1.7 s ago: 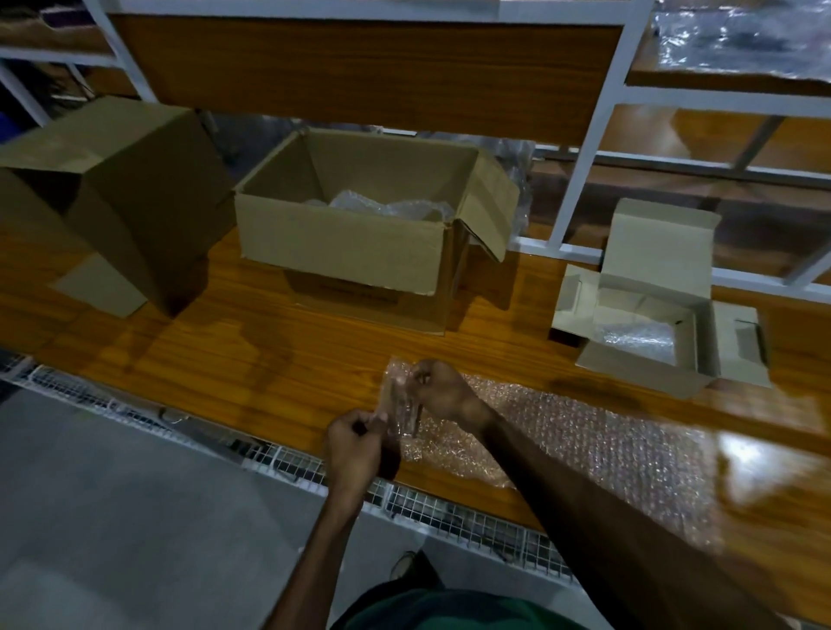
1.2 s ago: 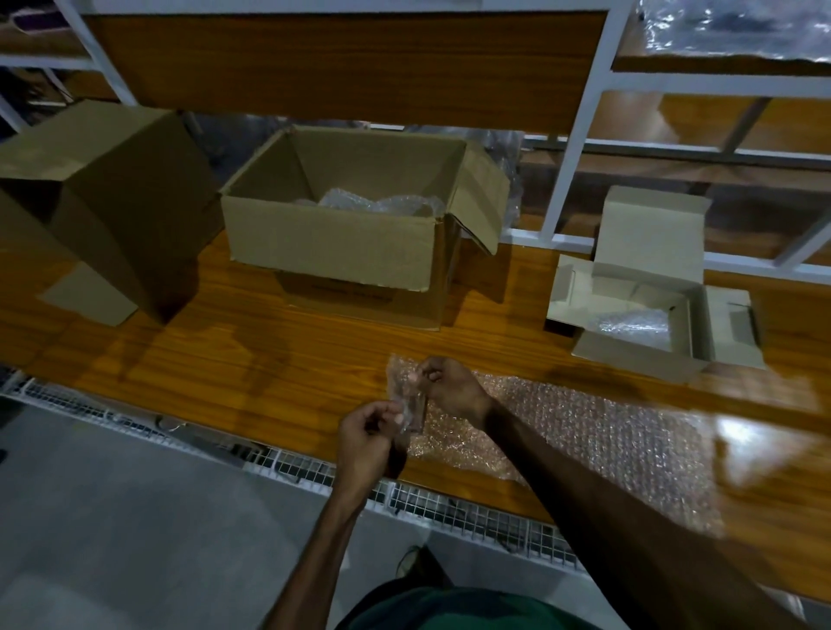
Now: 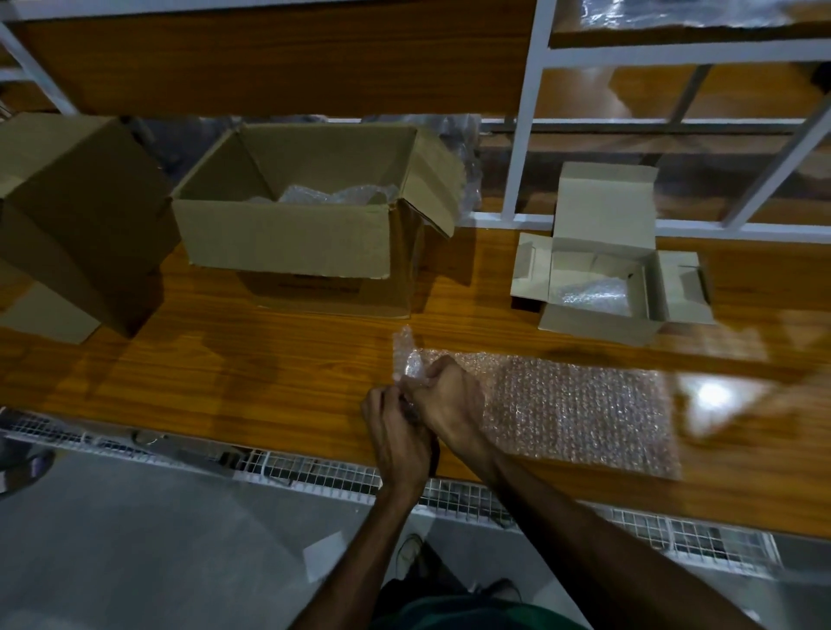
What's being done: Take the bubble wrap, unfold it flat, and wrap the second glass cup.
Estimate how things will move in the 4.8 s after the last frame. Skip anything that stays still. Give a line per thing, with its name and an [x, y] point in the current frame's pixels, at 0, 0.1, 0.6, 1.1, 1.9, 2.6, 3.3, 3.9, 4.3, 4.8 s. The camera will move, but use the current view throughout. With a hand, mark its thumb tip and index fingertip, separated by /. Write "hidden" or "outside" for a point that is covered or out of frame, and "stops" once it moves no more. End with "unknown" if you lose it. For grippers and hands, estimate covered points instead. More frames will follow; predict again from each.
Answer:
bubble wrap sheet: [552, 408] [552, 409] [553, 404] [554, 402] [553, 398] [570, 401] [575, 406] [534, 397] [530, 384] [524, 387]
left hand: [416, 413]/[413, 398] [419, 414]/[418, 402] [425, 403]/[420, 395] [444, 408]/[445, 402] [471, 409]/[472, 403] [514, 429]/[501, 419] [567, 451]/[528, 441] [532, 403]/[538, 408] [528, 391]/[543, 395] [525, 393]/[545, 382]
right hand: [399, 375]/[426, 377] [407, 376]/[429, 382] [439, 388]/[447, 402] [450, 377]/[468, 406] [484, 393]/[495, 425] [525, 400]/[537, 443] [556, 439]/[561, 459] [552, 417]/[542, 382] [554, 374]/[550, 346] [540, 384]/[548, 399]

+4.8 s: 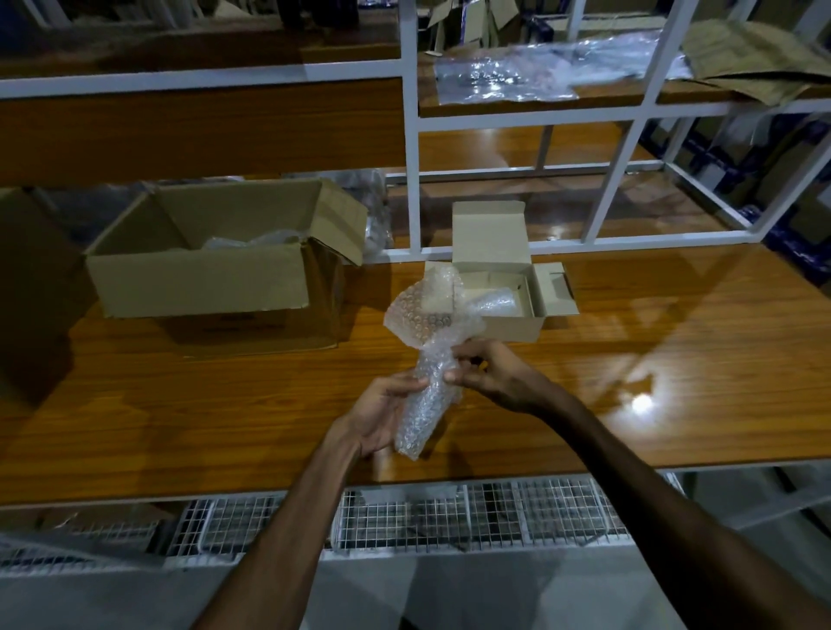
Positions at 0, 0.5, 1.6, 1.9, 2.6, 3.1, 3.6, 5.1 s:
bubble wrap sheet: [430, 377] [433, 377] [445, 389] [442, 388] [435, 395] [431, 386] [444, 403] [506, 336]
left hand: [431, 381]/[449, 374] [432, 376]/[447, 359] [445, 374]/[448, 339] [440, 366]/[448, 339] [434, 368]/[452, 349] [428, 356]/[453, 350] [454, 369]/[467, 350] [510, 330]/[478, 323]
right hand: [439, 369]/[448, 381] [442, 353]/[437, 367] [453, 335]/[439, 338] [452, 340]/[440, 346] [458, 354]/[438, 364] [456, 360]/[443, 355] [449, 344]/[441, 375] [522, 342]/[510, 367]

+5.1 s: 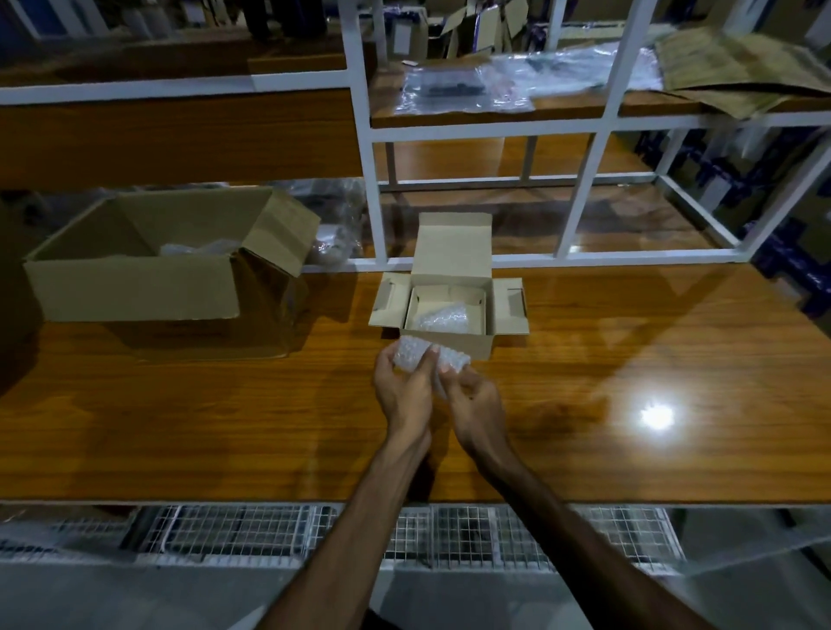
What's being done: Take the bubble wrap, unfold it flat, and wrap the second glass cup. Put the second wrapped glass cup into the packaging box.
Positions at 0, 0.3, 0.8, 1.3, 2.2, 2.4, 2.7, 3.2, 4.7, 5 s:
bubble wrap sheet: [431, 356] [443, 328] [429, 278] [438, 273] [449, 306] [449, 308] [450, 311] [453, 311] [447, 303] [447, 303]
left hand: [436, 350]/[408, 340] [445, 314]/[433, 300] [441, 272]/[454, 258] [433, 290]/[436, 259] [428, 308]/[441, 283] [430, 307]/[441, 288] [425, 318]/[450, 286] [449, 322]/[455, 279] [162, 231]/[165, 222] [185, 259]/[195, 238]
right hand: [443, 363]/[434, 388] [470, 323]/[462, 350] [423, 276]/[429, 253] [444, 263]/[447, 262] [461, 296]/[470, 300] [465, 307]/[473, 303] [472, 315]/[477, 306] [474, 316]/[476, 308] [190, 214]/[190, 213] [233, 258]/[206, 225]

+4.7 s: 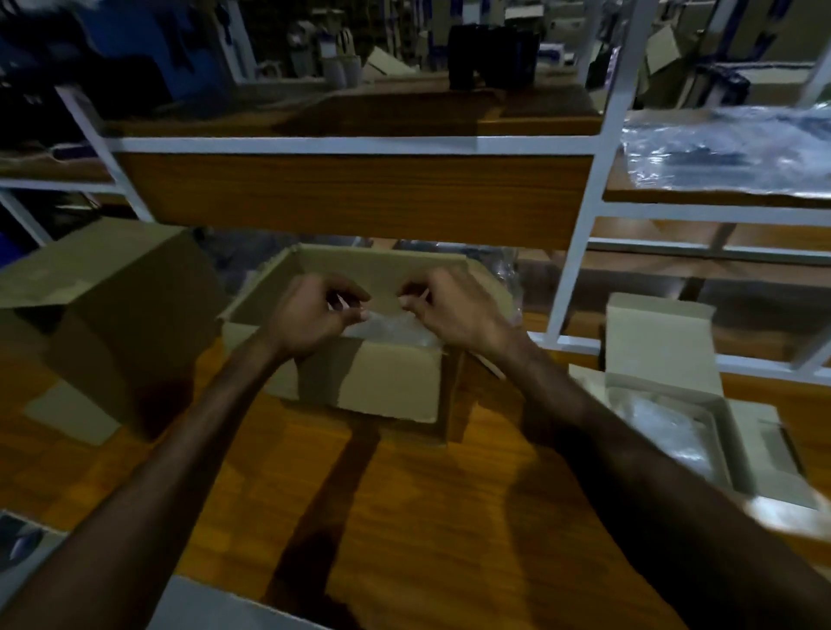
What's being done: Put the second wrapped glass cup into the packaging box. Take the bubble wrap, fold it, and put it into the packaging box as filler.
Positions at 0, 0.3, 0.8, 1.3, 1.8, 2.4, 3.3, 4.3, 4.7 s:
bubble wrap sheet: [387, 329] [391, 328] [408, 301] [472, 289] [576, 338] [626, 489] [661, 617] [653, 619] outside
left hand: [364, 309]/[367, 297] [373, 335]/[381, 308] [403, 326]/[403, 260] [428, 233]/[430, 244] [531, 294]/[527, 289] [527, 418]/[538, 423] [519, 559]/[504, 535] [537, 572]/[483, 507] [472, 602]/[464, 596]
right hand: [400, 295]/[396, 291] [422, 339]/[393, 293] [408, 267]/[399, 249] [502, 228]/[491, 243] [666, 325]/[663, 327] [812, 500]/[801, 491] outside outside outside

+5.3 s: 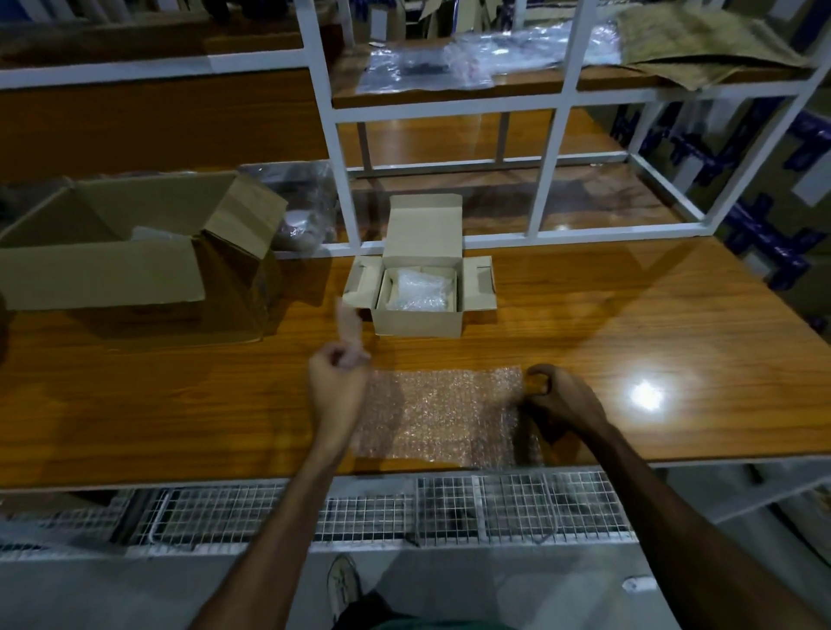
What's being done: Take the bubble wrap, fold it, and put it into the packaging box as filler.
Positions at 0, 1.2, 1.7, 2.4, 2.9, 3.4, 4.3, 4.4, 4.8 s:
bubble wrap sheet: [435, 413] [451, 410] [445, 413] [450, 403] [462, 400] [459, 406] [460, 387] [459, 371] [454, 336]
left hand: [362, 355]/[365, 354] [433, 410]/[423, 378] [413, 416]/[385, 393] [444, 374]/[444, 363] [445, 417]/[464, 408] [459, 427]/[458, 403] [435, 390]/[428, 375] [428, 368]/[413, 348] [448, 359]/[442, 319]
right hand: [520, 394]/[528, 372] [452, 405]/[463, 372] [474, 401]/[488, 366] [452, 402]/[459, 371] [509, 383]/[504, 366] [453, 396]/[448, 367] [476, 381]/[478, 331] [477, 365]/[489, 321] [480, 325]/[477, 329]

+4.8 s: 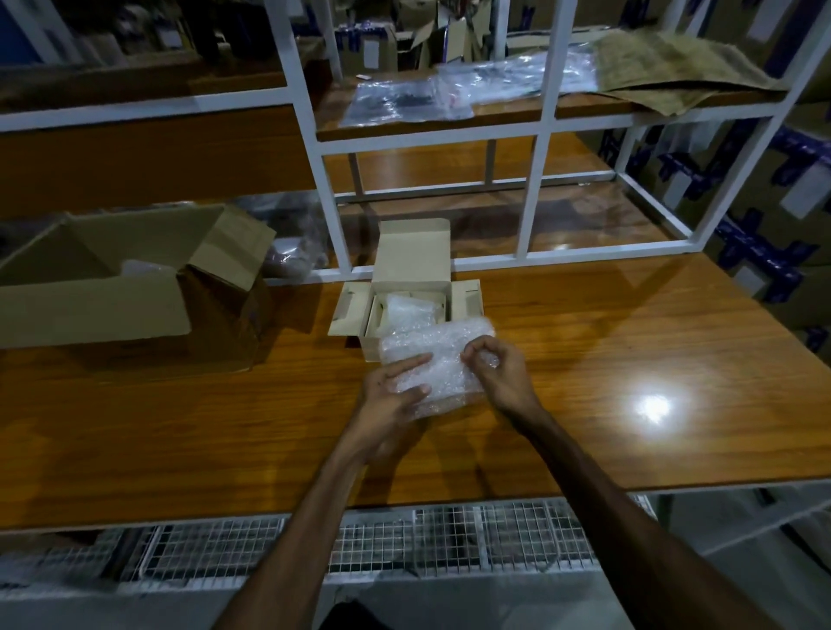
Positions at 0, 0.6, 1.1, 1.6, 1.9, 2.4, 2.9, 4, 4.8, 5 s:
bubble wrap sheet: [439, 365] [416, 306] [406, 280] [407, 284] [409, 289] [409, 292] [411, 305] [411, 315] stops
left hand: [432, 389]/[427, 348] [399, 313]/[402, 297] [386, 282]/[384, 277] [395, 281]/[396, 277] [401, 285]/[400, 280] [394, 284]/[398, 285] [392, 301]/[400, 289] [400, 314]/[393, 303] [393, 319]/[394, 290] [390, 319]/[389, 303]
right hand: [465, 353]/[462, 357] [433, 316]/[431, 304] [422, 284]/[426, 281] [419, 287]/[425, 286] [420, 294]/[426, 289] [424, 285]/[428, 280] [421, 287]/[421, 284] [434, 319]/[434, 305] [440, 314]/[439, 305] [432, 304]/[439, 302]

